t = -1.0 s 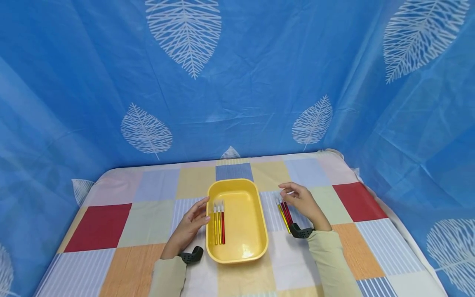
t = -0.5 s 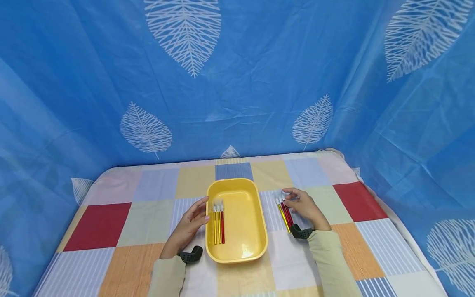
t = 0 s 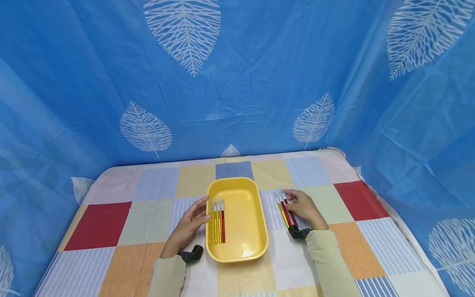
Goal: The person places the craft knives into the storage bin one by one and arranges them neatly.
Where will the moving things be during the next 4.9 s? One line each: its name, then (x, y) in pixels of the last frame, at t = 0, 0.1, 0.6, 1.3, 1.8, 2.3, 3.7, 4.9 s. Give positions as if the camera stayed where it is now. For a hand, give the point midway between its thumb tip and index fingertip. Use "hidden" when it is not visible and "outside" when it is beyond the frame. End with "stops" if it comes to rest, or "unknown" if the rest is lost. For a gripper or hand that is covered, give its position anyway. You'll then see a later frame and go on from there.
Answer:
red craft knife with clear cap: (289, 210) (290, 210) (289, 210) (291, 208) (290, 207) (291, 204) (270, 204) (243, 209)
right hand: (288, 200) (288, 200) (288, 200) (290, 198) (290, 196) (290, 194) (268, 191) (242, 195)

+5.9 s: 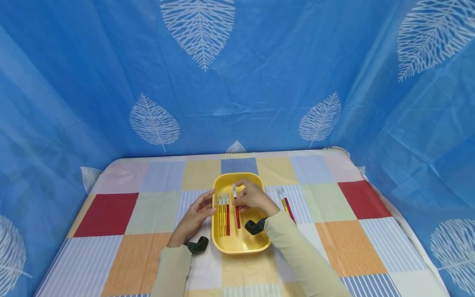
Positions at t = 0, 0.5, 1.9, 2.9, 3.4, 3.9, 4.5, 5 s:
right hand: (235, 195) (233, 200) (235, 199) (262, 184) (277, 185) (286, 191) (290, 202) (290, 204)

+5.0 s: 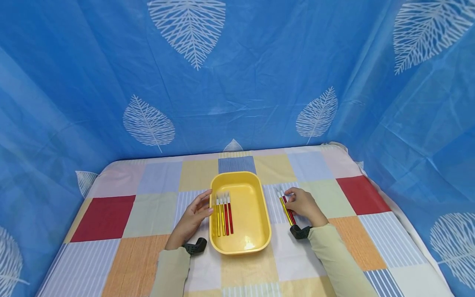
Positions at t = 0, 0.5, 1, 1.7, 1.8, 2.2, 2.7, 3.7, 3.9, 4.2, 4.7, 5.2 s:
red craft knife with clear cap: (288, 206) (289, 206) (291, 205) (278, 197) (275, 196) (265, 197) (251, 199) (236, 205) (235, 208) stops
right hand: (288, 202) (288, 201) (290, 198) (278, 191) (275, 191) (265, 190) (252, 193) (237, 200) stops

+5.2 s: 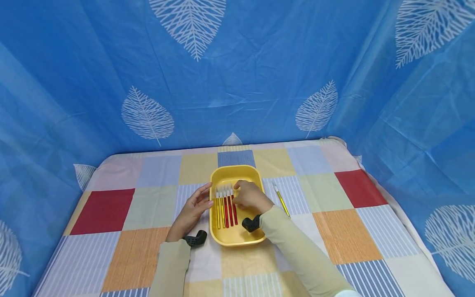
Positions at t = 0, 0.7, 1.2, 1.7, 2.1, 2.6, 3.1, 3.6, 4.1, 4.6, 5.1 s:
gold craft knife with clear cap: (282, 201) (282, 201) (282, 201) (282, 201) (282, 201) (282, 201) (289, 202) (287, 201) (284, 197) (276, 195) (262, 195)
right hand: (235, 196) (240, 185) (258, 180) (277, 181) (281, 187) (283, 196) (282, 198) (283, 198) (280, 194) (271, 191) (260, 191)

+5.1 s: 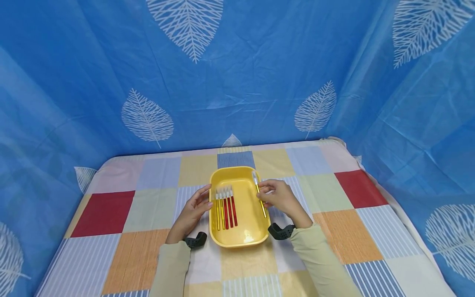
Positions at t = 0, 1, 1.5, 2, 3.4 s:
gold craft knife with clear cap: (259, 195) (242, 197) (238, 199) (237, 205) (240, 205)
right hand: (259, 192) (242, 195) (238, 196) (241, 200) (246, 186)

